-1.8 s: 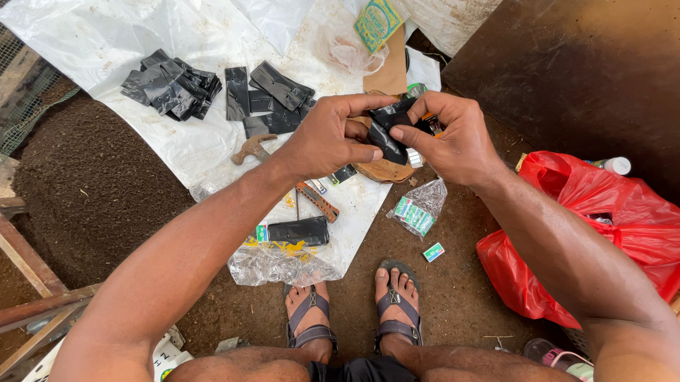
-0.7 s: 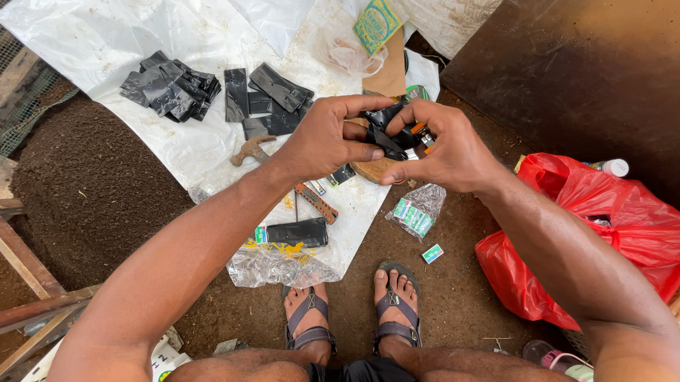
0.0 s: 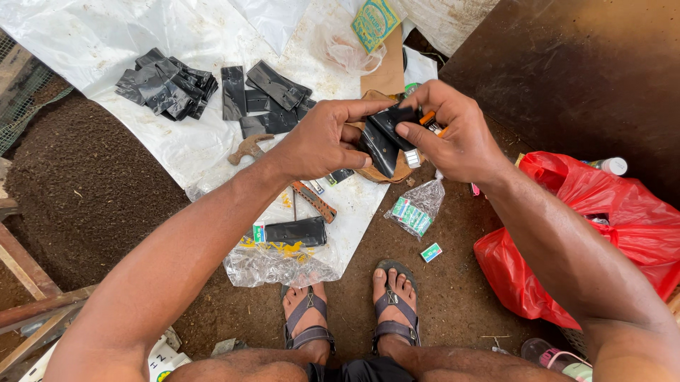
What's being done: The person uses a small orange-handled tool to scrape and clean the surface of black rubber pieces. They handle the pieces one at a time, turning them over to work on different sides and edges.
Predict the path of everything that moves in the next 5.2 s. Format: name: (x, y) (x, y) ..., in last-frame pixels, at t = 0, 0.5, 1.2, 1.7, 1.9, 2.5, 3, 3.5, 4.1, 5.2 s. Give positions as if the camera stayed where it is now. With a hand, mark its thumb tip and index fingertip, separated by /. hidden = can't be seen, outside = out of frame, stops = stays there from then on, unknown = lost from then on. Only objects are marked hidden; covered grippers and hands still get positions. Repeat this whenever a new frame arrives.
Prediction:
stack of black plastic pieces: (387, 136) (380, 130) (377, 131) (383, 127) (374, 111) (392, 87) (383, 49) (340, 77) (343, 83) (320, 64)
small orange-tipped metal stapler: (430, 122) (426, 135) (422, 134) (434, 124) (444, 138) (442, 109) (458, 65) (405, 81) (399, 80) (396, 84)
left hand: (367, 162)/(393, 106) (382, 156)/(388, 108) (377, 158)/(389, 104) (375, 156)/(389, 104) (361, 104)/(382, 88) (379, 118)/(398, 60) (371, 97)/(390, 29) (339, 74)/(337, 34) (337, 87)/(344, 61) (331, 75)/(327, 47)
right hand: (400, 130)/(408, 114) (393, 152)/(394, 140) (386, 156)/(392, 146) (404, 130)/(409, 92) (404, 142)/(418, 87) (409, 121)/(411, 118) (421, 98)/(421, 90) (373, 105)/(378, 91) (380, 101)/(381, 93) (370, 82)/(378, 87)

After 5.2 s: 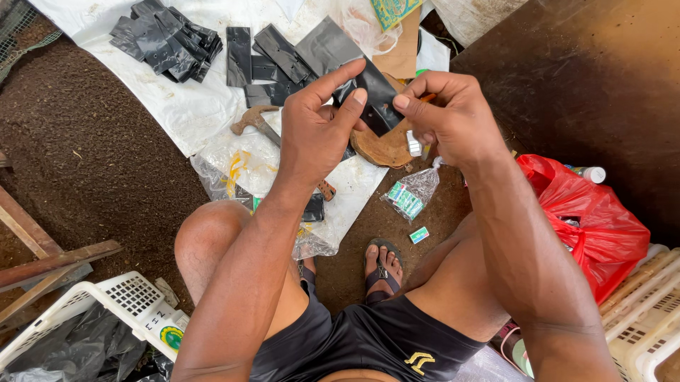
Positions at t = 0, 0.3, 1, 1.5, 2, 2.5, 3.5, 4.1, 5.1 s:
stack of black plastic pieces: (352, 76) (351, 79) (305, 53) (327, 53) (329, 59) (334, 61) stops
small orange-tipped metal stapler: (423, 111) (420, 132) (382, 138) (381, 134) (389, 130) (384, 138) (387, 131) (387, 129) (402, 120)
left hand: (365, 95)/(363, 62) (367, 99)/(362, 64) (338, 89)/(315, 29) (350, 102)/(332, 40) (351, 106)/(343, 49) (353, 110)/(348, 53) (356, 118)/(355, 56) (356, 119)/(355, 56) (360, 122)/(357, 46)
right hand: (398, 104)/(403, 109) (404, 104)/(407, 111) (379, 154)/(372, 107) (382, 157)/(374, 123) (394, 136)/(373, 115) (397, 127)/(368, 111) (400, 120)/(380, 112) (396, 118)/(382, 114) (414, 104)/(395, 98)

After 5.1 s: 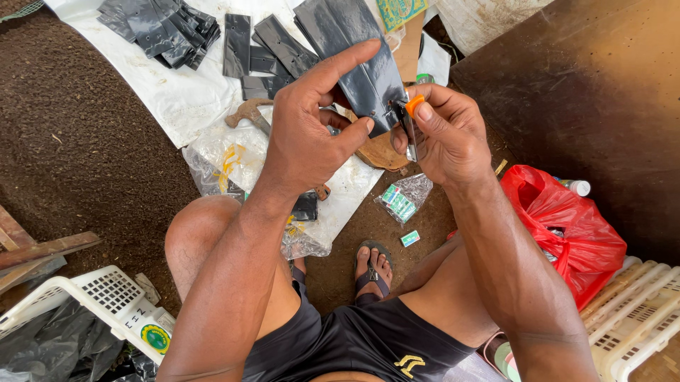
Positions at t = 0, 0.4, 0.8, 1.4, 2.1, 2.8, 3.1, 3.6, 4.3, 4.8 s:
stack of black plastic pieces: (351, 59) (347, 58) (345, 53) (351, 51) (370, 81) (361, 93) (368, 93) (364, 92) (327, 70) (339, 79)
small orange-tipped metal stapler: (410, 122) (414, 118) (392, 135) (385, 138) (455, 116) (433, 118) (442, 112) (447, 107) (390, 128) (383, 141)
left hand: (369, 121)/(374, 44) (362, 105)/(367, 53) (357, 100)/(362, 46) (363, 101)/(368, 45) (376, 109)/(384, 93) (353, 88)/(366, 99) (352, 85)/(366, 102) (364, 106)/(368, 90) (338, 89)/(327, 58) (355, 102)/(343, 68)
right hand: (425, 106)/(404, 99) (427, 103)/(404, 96) (402, 119)/(377, 111) (395, 125)/(379, 119) (419, 120)/(410, 97) (393, 109)/(402, 107) (402, 104)/(407, 114) (404, 112)/(410, 100) (414, 112)/(378, 117) (399, 116)/(368, 115)

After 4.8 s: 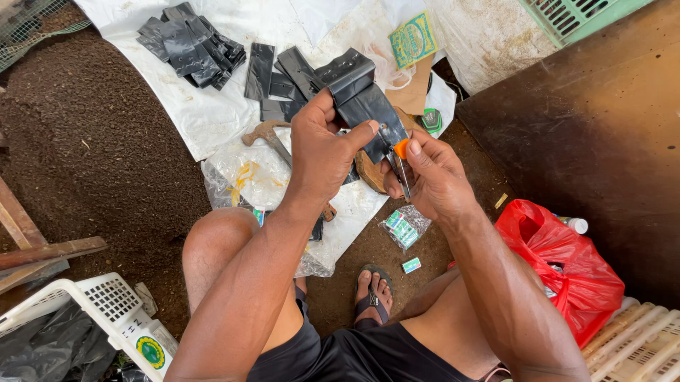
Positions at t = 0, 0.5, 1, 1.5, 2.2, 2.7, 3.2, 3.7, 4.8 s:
stack of black plastic pieces: (363, 104) (367, 105) (368, 108) (366, 106) (364, 111) (366, 110) (363, 105) (366, 108) (383, 111)
small orange-tipped metal stapler: (399, 162) (399, 155) (400, 156) (399, 156) (412, 147) (411, 148) (407, 154) (392, 162) (449, 128)
left hand: (377, 125)/(369, 94) (382, 129)/(375, 99) (383, 128)/(377, 99) (383, 126)/(375, 100) (376, 127)/(370, 100) (378, 128)/(371, 101) (377, 125)/(367, 99) (381, 127)/(372, 99) (379, 128)/(388, 133)
right hand: (417, 141)/(387, 138) (413, 135)/(388, 129) (411, 134)/(392, 137) (411, 136)/(390, 135) (423, 127)/(401, 132) (422, 126)/(404, 133) (423, 132)/(397, 139) (403, 142)/(387, 151) (421, 129)/(412, 111)

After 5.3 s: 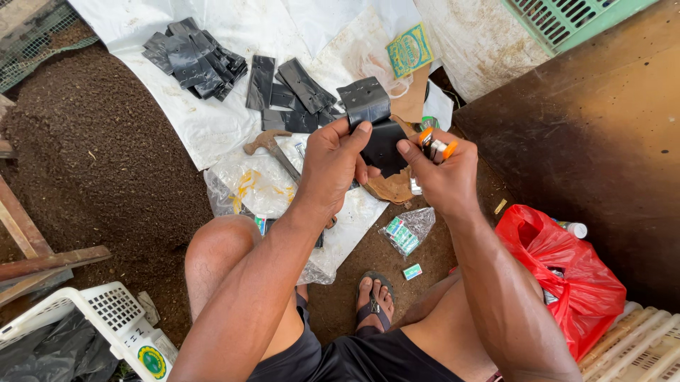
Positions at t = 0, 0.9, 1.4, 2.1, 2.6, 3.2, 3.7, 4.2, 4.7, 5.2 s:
stack of black plastic pieces: (374, 125) (353, 108) (353, 106) (364, 115) (364, 115) (361, 121) (365, 121) (364, 116) (365, 116) (375, 118)
small orange-tipped metal stapler: (437, 146) (414, 154) (393, 170) (395, 169) (393, 168) (404, 162) (406, 159) (390, 173) (386, 171) (433, 154)
left hand: (367, 124)/(378, 133) (359, 117)/(355, 96) (368, 128)/(358, 100) (378, 135)/(369, 111) (379, 137)/(370, 111) (376, 135)/(366, 112) (380, 138)/(373, 116) (377, 131)/(367, 107) (378, 133)/(368, 107) (366, 139)/(377, 114)
right hand: (401, 144)/(406, 147) (416, 152)/(401, 138) (404, 155)/(382, 146) (401, 156)/(383, 144) (398, 155)/(387, 149) (411, 146)/(396, 142) (411, 143)/(399, 145) (397, 160)/(378, 155) (390, 162)/(379, 157) (401, 160)/(390, 135)

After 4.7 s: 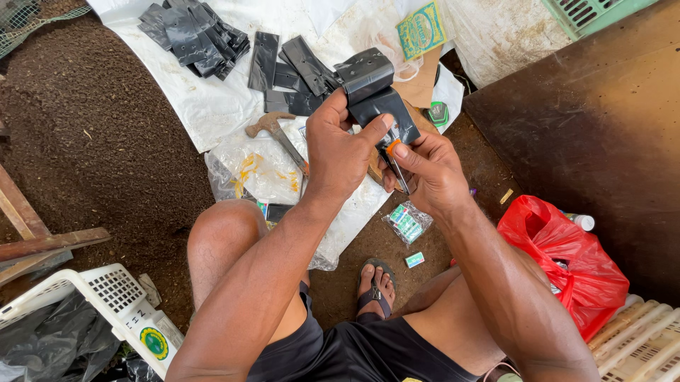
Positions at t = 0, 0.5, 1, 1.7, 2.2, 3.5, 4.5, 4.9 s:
small orange-tipped metal stapler: (395, 158) (446, 142) (448, 134) (452, 140) (442, 140) (402, 154) (414, 149) (415, 147)
left hand: (389, 118)/(380, 90) (376, 125)/(388, 98) (368, 98)/(386, 117) (373, 103)/(380, 120) (382, 111)/(378, 86) (390, 122)/(380, 97) stops
right hand: (400, 149)/(388, 144) (413, 147)/(401, 120) (401, 138)/(415, 132) (416, 130)/(425, 129) (416, 141)/(415, 127) (412, 135)/(392, 126) (424, 126)/(405, 128) (420, 126)/(408, 130)

